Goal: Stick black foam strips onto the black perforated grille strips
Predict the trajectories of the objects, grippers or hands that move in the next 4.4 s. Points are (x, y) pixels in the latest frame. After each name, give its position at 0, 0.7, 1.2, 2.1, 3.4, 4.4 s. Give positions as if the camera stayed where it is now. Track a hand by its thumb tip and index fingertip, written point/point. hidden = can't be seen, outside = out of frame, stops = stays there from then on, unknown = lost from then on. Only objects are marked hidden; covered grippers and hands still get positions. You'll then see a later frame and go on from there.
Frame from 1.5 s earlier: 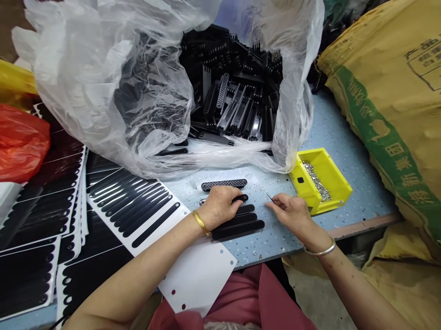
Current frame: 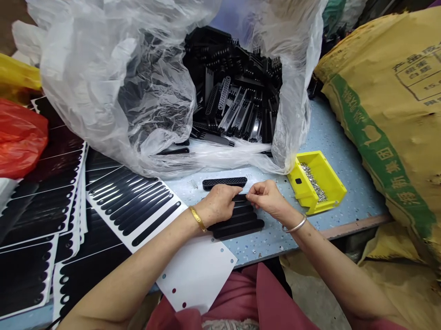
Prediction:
left hand: (232, 202)/(244, 196) (231, 202)/(243, 194) (232, 202)/(243, 194) (233, 202)/(246, 200) (232, 201)/(244, 203) (209, 205)/(209, 212)

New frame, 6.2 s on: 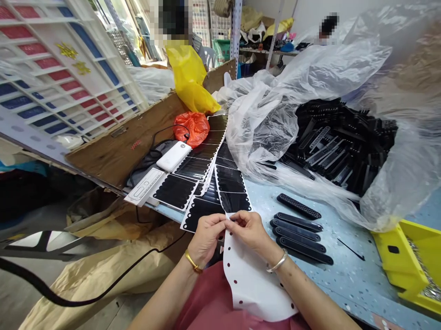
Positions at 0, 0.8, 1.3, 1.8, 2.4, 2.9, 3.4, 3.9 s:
white backing sheet with foam strips: (241, 243) (237, 227) (242, 221) stops
black foam strip: (279, 216) (336, 217) (293, 203) (288, 204) stops
left hand: (232, 222)/(232, 227) (226, 200)/(222, 196) (282, 199)/(286, 194) (284, 200)/(286, 195) (288, 190)/(285, 194) stops
right hand: (224, 221)/(226, 224) (385, 230)/(386, 221) (336, 207)/(335, 208) (316, 201)/(316, 202) (314, 203)/(315, 204) (316, 202)/(317, 203) stops

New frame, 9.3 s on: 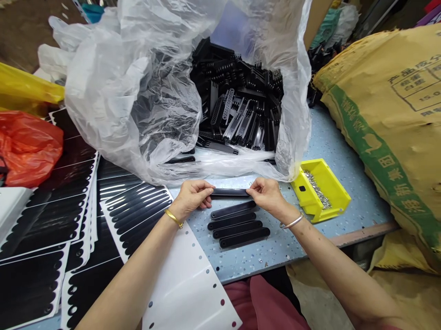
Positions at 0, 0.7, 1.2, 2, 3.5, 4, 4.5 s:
white backing sheet with foam strips: (169, 255) (169, 255) (169, 255) (172, 280) (137, 268) stops
black perforated grille strip: (229, 193) (231, 193) (234, 197) (227, 210) (225, 208) hidden hidden
black foam strip: (229, 192) (231, 192) (234, 196) (227, 209) (225, 207) hidden hidden
foam-covered black grille strip: (234, 210) (234, 210) (234, 210) (228, 214) (224, 208) hidden hidden
bunch of foam-covered grille strips: (238, 229) (238, 229) (238, 229) (235, 230) (229, 220) (237, 218) (243, 214)
left hand: (217, 190)/(216, 190) (219, 190)/(216, 191) (225, 192)/(219, 195) (175, 265)/(163, 238) (220, 239)/(215, 205) (230, 207)/(222, 182) (246, 198)/(237, 175)
right hand: (248, 190)/(250, 193) (253, 180)/(254, 188) (248, 188)/(254, 200) (241, 254)/(236, 206) (228, 253)/(231, 206) (233, 219)/(230, 211) (253, 209)/(249, 210)

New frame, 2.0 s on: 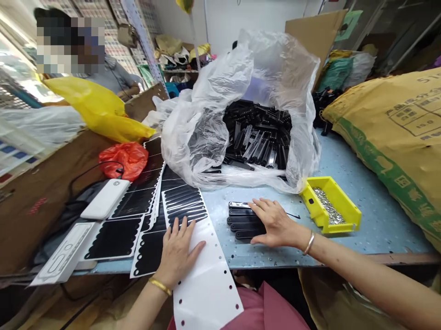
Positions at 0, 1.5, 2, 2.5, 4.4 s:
white backing sheet with foam strips: (198, 252) (180, 234) stops
bunch of foam-covered grille strips: (248, 226) (244, 220) (249, 215) (254, 212) (276, 303)
tan woven sack: hidden (245, 287) (245, 287) (245, 287) (238, 304)
left hand: (202, 241)/(196, 221) (235, 231)/(233, 205) (243, 201)/(239, 185) (256, 196)/(250, 181) (236, 298)/(237, 290)
right hand: (251, 240)/(248, 203) (240, 240)/(245, 206) (244, 208)/(244, 205) (259, 203)/(257, 205) (270, 293)/(269, 298)

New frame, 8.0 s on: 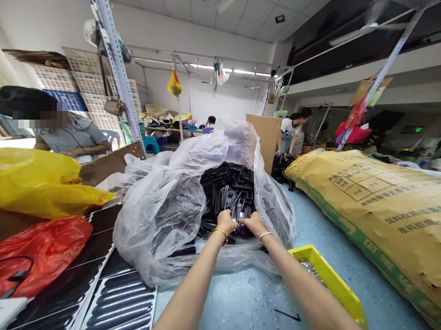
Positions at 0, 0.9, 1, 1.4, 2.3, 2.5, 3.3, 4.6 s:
black perforated grille strip: (240, 213) (235, 234) (242, 260) (235, 308) outside outside (220, 309) (217, 315)
black perforated grille strip: hidden hidden hidden hidden (223, 272) (222, 311) (221, 296) (216, 302)
black perforated grille strip: hidden hidden hidden hidden hidden hidden (234, 239) outside
left hand: (237, 227)/(236, 220) (233, 237)/(226, 228) (225, 238)/(220, 230) (222, 296)/(224, 286) outside outside (204, 318)/(204, 312) outside
right hand: (239, 220)/(244, 218) (240, 244)/(238, 243) (239, 265)/(236, 264) (227, 285)/(235, 279) (235, 287)/(233, 282) (238, 316)/(234, 312) (239, 237)/(243, 236) outside

